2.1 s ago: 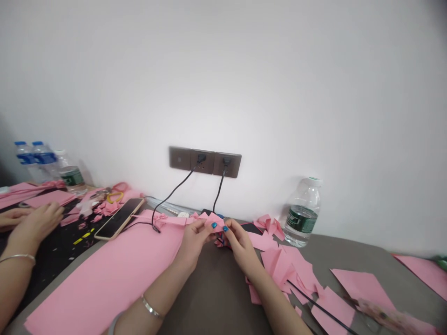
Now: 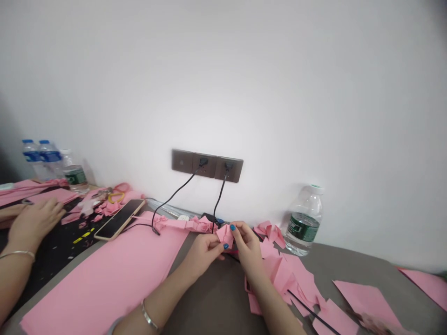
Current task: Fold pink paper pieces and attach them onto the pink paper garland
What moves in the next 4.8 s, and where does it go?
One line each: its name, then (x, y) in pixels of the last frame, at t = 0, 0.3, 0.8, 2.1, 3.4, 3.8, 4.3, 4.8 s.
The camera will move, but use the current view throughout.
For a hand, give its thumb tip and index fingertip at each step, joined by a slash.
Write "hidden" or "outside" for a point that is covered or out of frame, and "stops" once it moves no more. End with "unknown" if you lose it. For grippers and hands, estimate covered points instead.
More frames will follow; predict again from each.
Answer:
left hand: (231, 243)/(228, 254) (235, 249)/(233, 262) (228, 238)/(224, 246) (221, 232)/(223, 234) (222, 233)/(225, 235) (220, 234)/(222, 231) (220, 232)/(223, 229) (219, 230)/(221, 229)
right hand: (231, 226)/(229, 230) (229, 228)/(226, 230) (231, 229)/(225, 220) (225, 229)/(224, 232) (226, 231)/(226, 236) (224, 231)/(224, 234) (224, 229)/(225, 234) (224, 229)/(225, 230)

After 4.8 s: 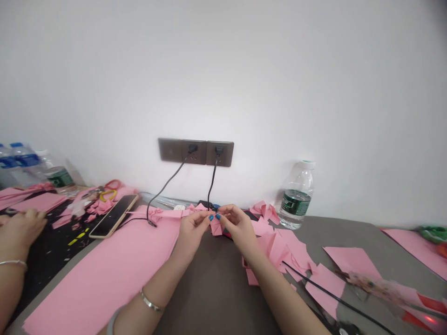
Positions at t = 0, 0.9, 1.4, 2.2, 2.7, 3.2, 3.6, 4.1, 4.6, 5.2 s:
small folded pink paper piece: (216, 224) (217, 217) (210, 215) (216, 225) (217, 224) (217, 222) (215, 220) (213, 216) stops
left hand: (213, 215)/(216, 214) (214, 216)/(214, 216) (216, 217)/(217, 218) (219, 220)/(221, 229) (220, 219)/(224, 224) (220, 221)/(224, 224) (218, 220)/(221, 224) (219, 230)/(218, 204) (213, 215)/(213, 207) (218, 219)/(216, 217)
right hand: (218, 214)/(219, 215) (221, 211)/(222, 216) (222, 214)/(222, 214) (225, 220)/(221, 225) (226, 222)/(221, 225) (219, 216)/(218, 220) (219, 215)/(219, 217) (211, 224)/(213, 214) (223, 216)/(218, 209) (221, 218)/(213, 212)

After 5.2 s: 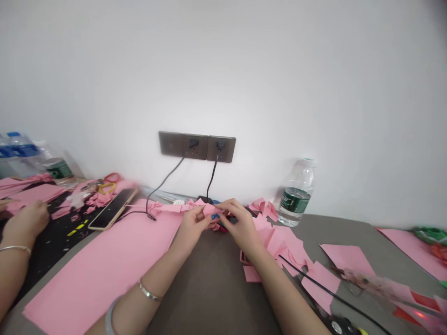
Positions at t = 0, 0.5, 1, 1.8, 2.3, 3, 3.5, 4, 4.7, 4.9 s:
left hand: (217, 214)/(215, 212) (213, 209)/(210, 216) (214, 211)/(212, 210) (215, 212)/(215, 211) (219, 215)/(219, 213) (220, 214)/(222, 216) (217, 211)/(220, 214) (220, 215)/(222, 221) (222, 217)/(225, 217) (220, 217)/(225, 217)
right hand: (220, 213)/(213, 207) (221, 214)/(217, 217) (222, 214)/(218, 217) (219, 210)/(224, 215) (222, 210)/(226, 217) (225, 205)/(227, 210) (220, 211)/(222, 212) (219, 210)/(222, 218) (223, 208)/(222, 210) (217, 215)/(209, 209)

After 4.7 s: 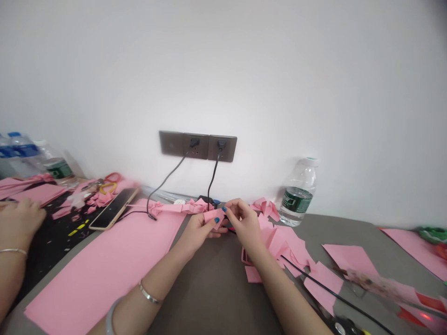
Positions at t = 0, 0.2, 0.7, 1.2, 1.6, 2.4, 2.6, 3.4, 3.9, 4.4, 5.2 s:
left hand: (224, 217)/(227, 217) (222, 217)/(226, 217) (218, 213)/(227, 213) (212, 206)/(226, 207) (209, 205)/(212, 216) (214, 209)/(217, 207) (215, 210)/(217, 209) (213, 208)/(214, 210) (215, 210)/(215, 210) (217, 213)/(216, 211) (217, 213)/(214, 215)
right hand: (224, 208)/(224, 210) (218, 215)/(211, 209) (218, 214)/(216, 215) (213, 216)/(209, 220) (225, 206)/(223, 214) (222, 206)/(222, 211) (223, 206)/(223, 211) (219, 210)/(220, 216) (218, 211)/(218, 217) (218, 210)/(219, 217) (220, 208)/(218, 216)

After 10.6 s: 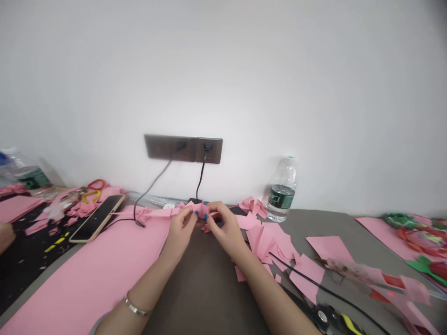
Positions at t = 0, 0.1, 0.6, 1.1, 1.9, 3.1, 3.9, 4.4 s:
small folded pink paper piece: (201, 210) (201, 210) (204, 210) (205, 211) (206, 211) (201, 212) (198, 214) (200, 220)
left hand: (200, 211)/(204, 213) (201, 212)/(203, 212) (203, 214)/(198, 221) (202, 213)/(204, 211) (202, 214)/(198, 208) (204, 214)/(206, 213) (200, 209)/(203, 213) (201, 213)/(201, 218)
right hand: (209, 216)/(204, 214) (209, 214)/(205, 215) (209, 210)/(211, 209) (210, 211)/(205, 204) (212, 211)/(213, 210) (210, 213)/(207, 213) (209, 212)/(207, 212) (203, 218)/(207, 221)

